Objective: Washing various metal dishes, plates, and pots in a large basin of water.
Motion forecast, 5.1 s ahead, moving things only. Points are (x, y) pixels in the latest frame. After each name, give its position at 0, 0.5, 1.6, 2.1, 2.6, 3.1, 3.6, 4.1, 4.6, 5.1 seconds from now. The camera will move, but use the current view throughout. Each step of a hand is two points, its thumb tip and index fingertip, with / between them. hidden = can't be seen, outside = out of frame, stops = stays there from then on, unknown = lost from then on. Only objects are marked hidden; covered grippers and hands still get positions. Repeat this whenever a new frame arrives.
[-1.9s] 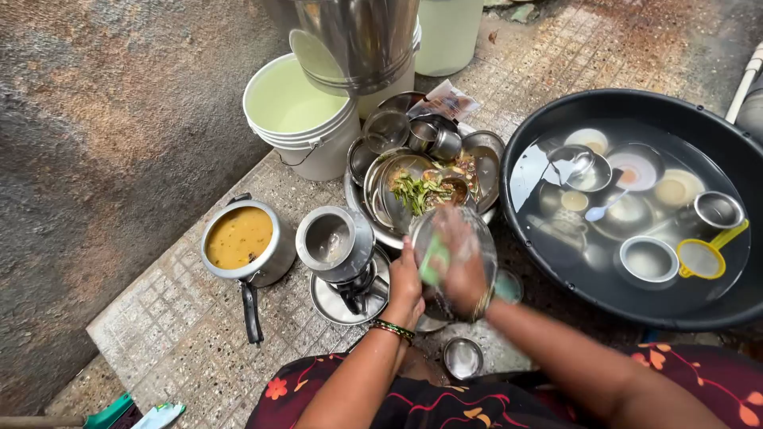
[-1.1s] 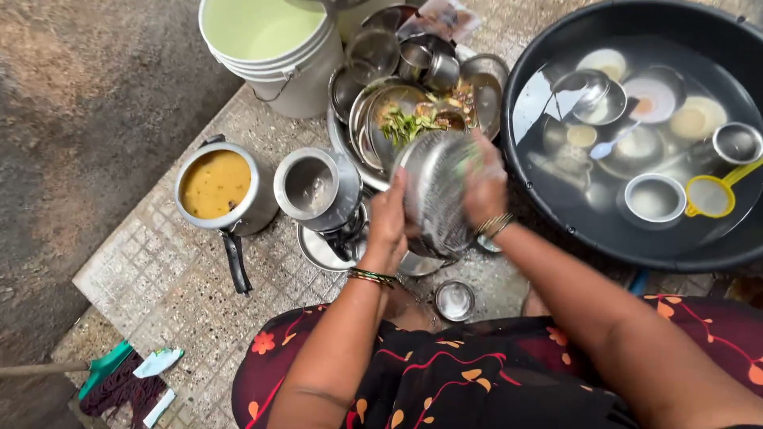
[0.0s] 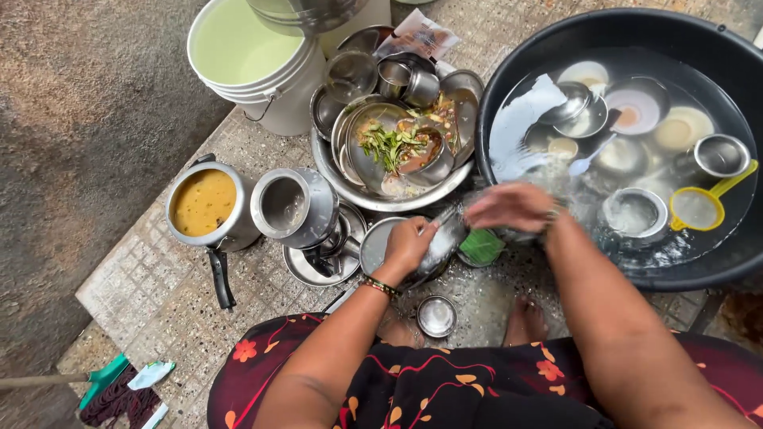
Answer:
wide shallow steel pan: (439, 242) (429, 238) (446, 226) (426, 228) (419, 232) (409, 232) (420, 243) (438, 228) (442, 168) (636, 131)
left hand: (437, 224)/(429, 236) (424, 211)/(417, 233) (392, 212)/(395, 190) (398, 211)/(393, 182) (391, 210)/(393, 182) (385, 209)/(383, 181) (401, 232)/(414, 203) (426, 230)/(451, 222) (420, 208)/(422, 188) (375, 280)/(363, 278)
right hand: (493, 189)/(479, 205) (580, 206)/(567, 209) (528, 162)/(520, 160) (494, 174)/(467, 188) (494, 160)/(472, 165) (572, 178)/(555, 179) (520, 156)/(506, 160) (509, 181)/(490, 194) (497, 144)/(479, 138) (637, 159)/(617, 168)

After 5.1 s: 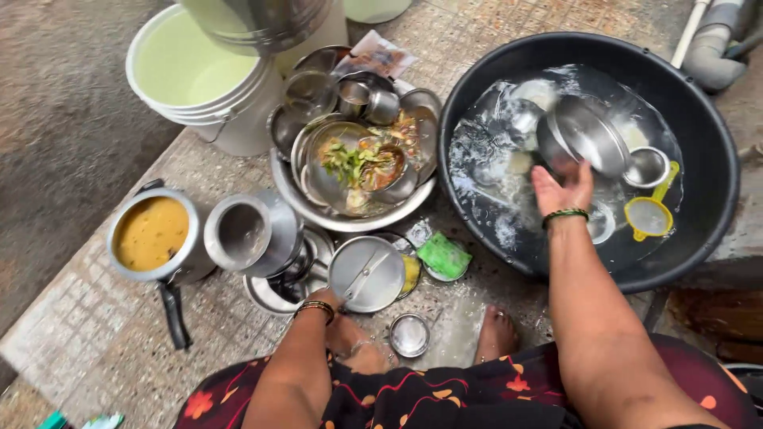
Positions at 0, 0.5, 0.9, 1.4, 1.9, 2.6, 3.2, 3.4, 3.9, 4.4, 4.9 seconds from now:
wide shallow steel pan: (583, 139) (591, 126) (591, 126) (584, 145) (600, 123) (614, 131) stops
pressure cooker lid: (366, 274) (372, 274) (382, 268) (391, 276) (405, 276) (416, 264) (398, 263) (391, 262) (391, 236) (384, 211) (361, 116)
left hand: (346, 299)/(333, 297) (342, 277)/(331, 271) (348, 279)/(341, 252) (354, 271)/(354, 254) (359, 272)/(358, 273) (372, 290)/(381, 269) (361, 282)/(360, 262) (367, 293)/(365, 290) (376, 272)/(384, 256) (384, 251)/(391, 231) (395, 179)/(408, 162)
right hand: (587, 164)/(570, 173) (556, 208)/(550, 206) (418, 214)/(405, 226) (552, 190)/(554, 190) (576, 163)/(570, 167) (543, 191)/(526, 189) (518, 182)/(517, 184) (551, 205)/(532, 203) (510, 168)/(501, 168) (450, 196)/(440, 214) (404, 225)/(402, 219)

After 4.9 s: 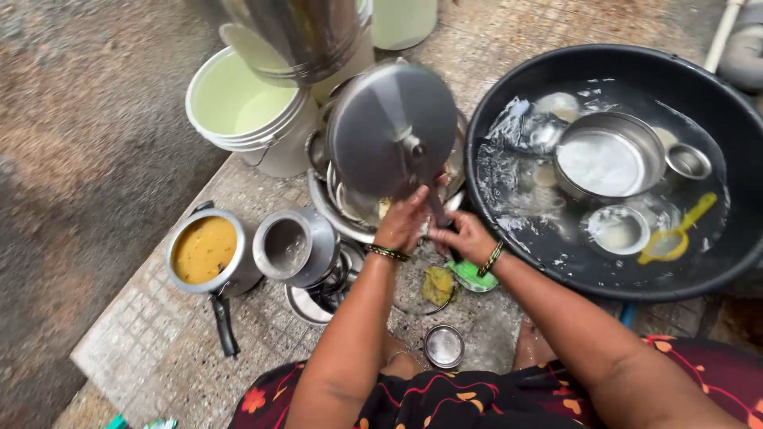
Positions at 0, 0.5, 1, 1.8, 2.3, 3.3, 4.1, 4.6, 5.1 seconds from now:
green scrub pad: (473, 275) (473, 275) (473, 275) (473, 275) (473, 275) (473, 275) (424, 245) (405, 265) (418, 280)
pressure cooker lid: (392, 131) (565, 90) (518, 132) stops
black rubber gasket ring: (423, 284) (423, 284) (428, 284) (409, 273) (406, 248) hidden (382, 281) (400, 319) (407, 328)
left hand: (423, 189)/(435, 175) (415, 320)/(413, 319) (418, 332)/(417, 331) (406, 295)/(404, 294) (419, 283)/(419, 283) (362, 261)/(357, 256) (391, 268)/(390, 266) (414, 287)/(405, 287) (422, 285)/(416, 290)
right hand: (431, 234)/(430, 229) (539, 188)/(555, 158) (551, 224)/(548, 221) (578, 227)/(575, 225) (593, 204)/(590, 206) (416, 292)/(424, 288) (422, 253)/(423, 237) (426, 259)/(420, 258) (443, 279)/(442, 276)

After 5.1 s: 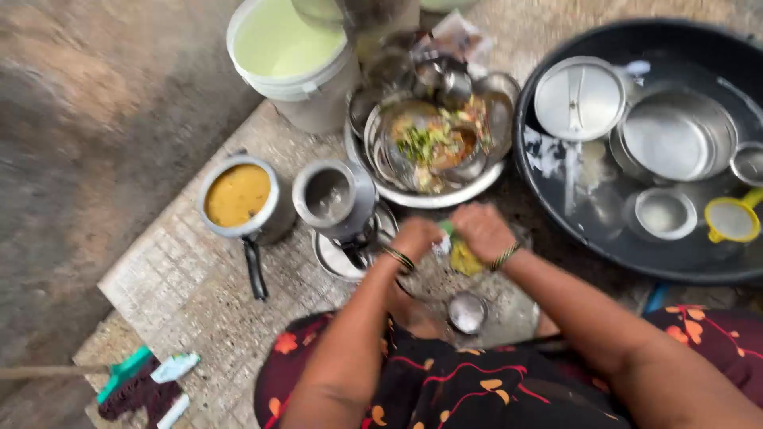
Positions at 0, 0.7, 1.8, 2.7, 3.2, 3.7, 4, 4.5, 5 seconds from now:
green scrub pad: (446, 226) (507, 215) stops
black rubber gasket ring: (432, 269) hidden (457, 199) (705, 71) stops
small steel bowl: (466, 313) (466, 313) hidden (412, 225) (482, 203) (468, 192) (472, 182) (462, 206) (530, 99)
left hand: (443, 237)/(435, 241) (405, 214)/(403, 212) (450, 205)/(444, 204) (406, 249)/(401, 243) (464, 235)/(459, 220) (451, 224)/(445, 214) (450, 210)/(451, 191) (444, 190)/(448, 215) (408, 141)/(391, 126)
right hand: (465, 233)/(464, 230) (461, 286)/(455, 282) (492, 168)/(481, 177) (596, 186)/(583, 189) (545, 162)/(532, 173) (587, 166)/(565, 164) (493, 164)/(484, 177) (564, 162)/(541, 173) (530, 122)/(527, 121)

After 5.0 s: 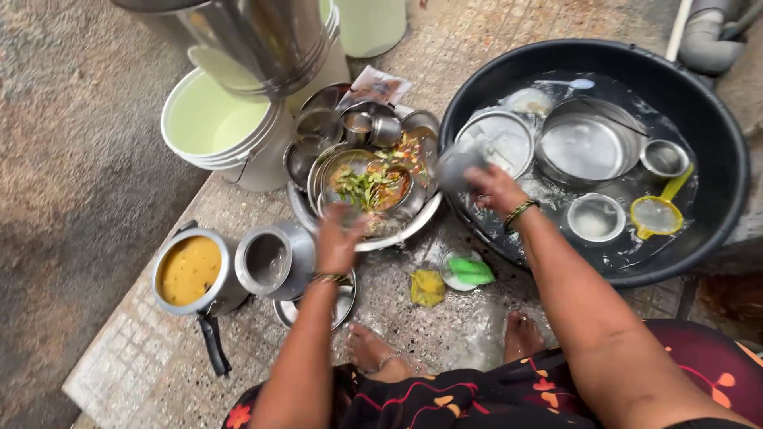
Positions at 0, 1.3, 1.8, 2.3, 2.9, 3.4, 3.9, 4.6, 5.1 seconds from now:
small steel bowl: (460, 169) (484, 153) stops
round narrow-necked aluminium pot: (274, 261) (413, 270) (417, 277) (426, 278) (421, 269) (428, 275) (419, 269) (434, 267) (420, 260)
left hand: (364, 220)/(346, 207) (408, 259)/(403, 253) (389, 255)/(390, 257) (393, 256)/(394, 260) (420, 286)/(426, 284) (423, 287)/(426, 286) (422, 288)/(426, 287) (390, 246)/(397, 269) (374, 246)/(397, 270)
right hand: (472, 178)/(470, 174) (543, 199)/(540, 200) (426, 220)/(418, 236) (543, 213)/(534, 217) (509, 184)/(504, 191) (477, 222)/(469, 239) (562, 204)/(547, 209) (515, 185)/(510, 189) (528, 200)/(513, 207)

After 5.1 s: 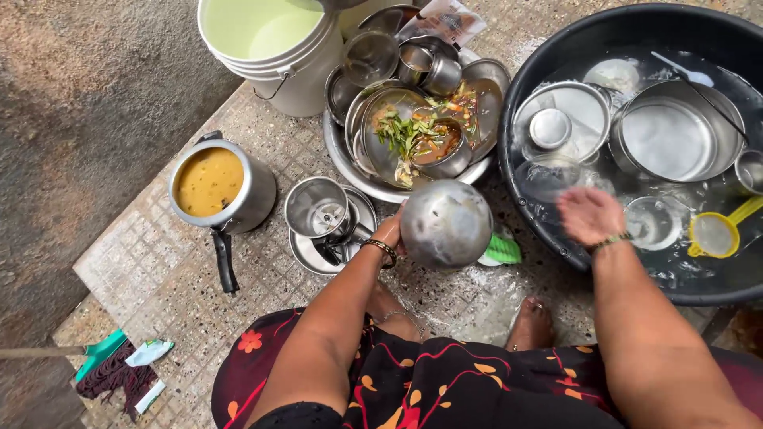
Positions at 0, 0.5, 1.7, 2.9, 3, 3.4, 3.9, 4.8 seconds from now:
round narrow-necked aluminium pot: (446, 224) (440, 212) (689, 137) stops
steel mixer jar with black handle: (320, 211) (320, 211) (358, 204) (453, 231) (454, 228) (461, 224) (449, 215) (451, 227)
left hand: (405, 199)/(421, 228) (397, 172)/(419, 187) (349, 219)/(342, 205) (434, 211)/(415, 230) (433, 210)/(416, 231) (434, 203)/(419, 223) (416, 199)/(417, 202) (430, 216)/(413, 222)
right hand: (583, 191)/(565, 194) (489, 169)/(478, 172) (597, 214)/(591, 209) (489, 173)/(474, 180) (523, 164)/(513, 169) (568, 182)/(544, 186) (579, 185)/(568, 186) (600, 210)/(594, 208)

